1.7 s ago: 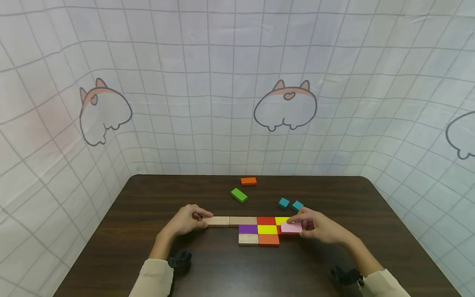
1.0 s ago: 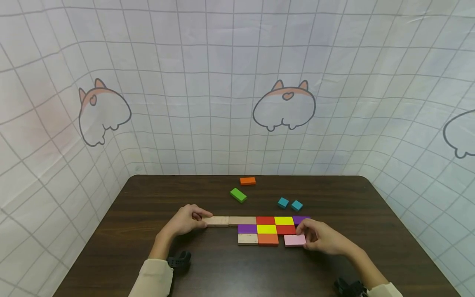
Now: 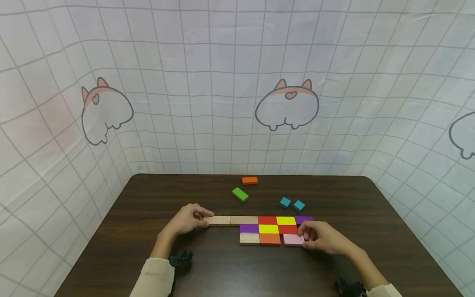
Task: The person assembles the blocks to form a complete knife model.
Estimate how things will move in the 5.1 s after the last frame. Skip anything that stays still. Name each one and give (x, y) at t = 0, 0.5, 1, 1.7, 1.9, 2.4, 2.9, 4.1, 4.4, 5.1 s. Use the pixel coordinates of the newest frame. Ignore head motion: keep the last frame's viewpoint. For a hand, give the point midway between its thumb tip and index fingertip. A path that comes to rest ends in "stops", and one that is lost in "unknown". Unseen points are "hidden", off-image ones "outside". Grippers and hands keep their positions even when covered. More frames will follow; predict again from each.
green rectangular block: (240, 195) (240, 195) (240, 195) (240, 195) (240, 195) (240, 195) (240, 195) (242, 196) (244, 197) (258, 211)
right hand: (297, 236) (295, 237) (294, 237) (292, 232) (285, 216) (256, 194) (244, 192) (243, 194) (245, 195) (259, 210)

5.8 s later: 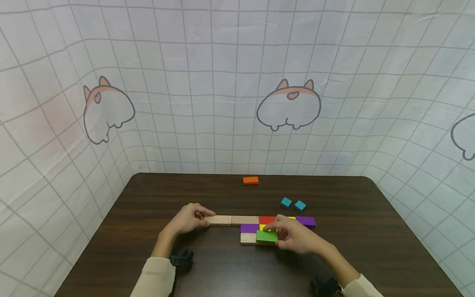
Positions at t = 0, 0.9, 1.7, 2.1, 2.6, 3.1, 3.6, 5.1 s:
green rectangular block: (266, 236) (255, 247) (255, 249) (254, 249) stops
right hand: (268, 234) (256, 245) (259, 247) (258, 246) (255, 246) (255, 245) (263, 217) (253, 180)

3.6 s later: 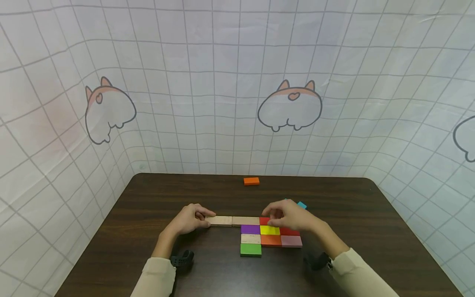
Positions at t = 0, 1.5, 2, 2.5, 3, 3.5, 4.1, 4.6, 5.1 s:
orange rectangular block: (252, 181) (252, 181) (251, 183) (252, 188) (255, 193) (264, 203) (275, 222) (278, 243) (277, 249)
right hand: (264, 218) (254, 181) (253, 180) (253, 185) (256, 191) (265, 202) (274, 222) (278, 239) (277, 246)

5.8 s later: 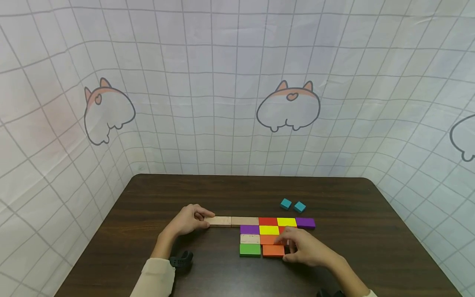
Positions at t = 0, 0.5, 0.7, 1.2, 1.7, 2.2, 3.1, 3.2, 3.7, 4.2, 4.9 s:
right hand: (276, 248) (276, 249) (276, 249) (275, 248) (275, 248) (276, 248) (293, 211) (295, 206) (297, 203) (297, 205) (304, 205)

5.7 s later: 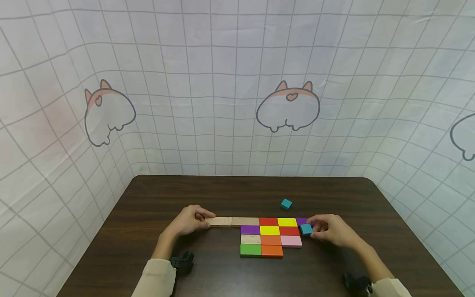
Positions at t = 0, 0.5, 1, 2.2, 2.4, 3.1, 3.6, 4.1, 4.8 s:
small teal square block: (286, 204) (286, 204) (286, 204) (286, 204) (286, 204) (286, 204) (285, 204) (287, 204) (294, 211)
right hand: (305, 226) (304, 228) (304, 229) (302, 216) (298, 208) (287, 200) (284, 202) (285, 202) (293, 209)

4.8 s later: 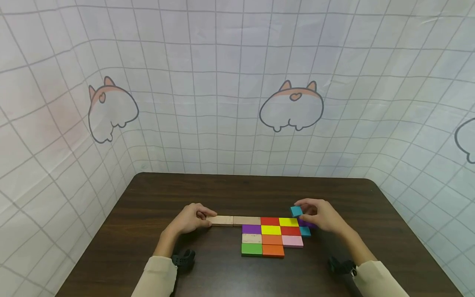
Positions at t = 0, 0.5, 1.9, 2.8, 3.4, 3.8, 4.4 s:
small teal square block: (296, 211) (303, 225) (294, 251) (291, 251) stops
right hand: (294, 209) (301, 222) (292, 248) (291, 248) (290, 248) (289, 248) (291, 241)

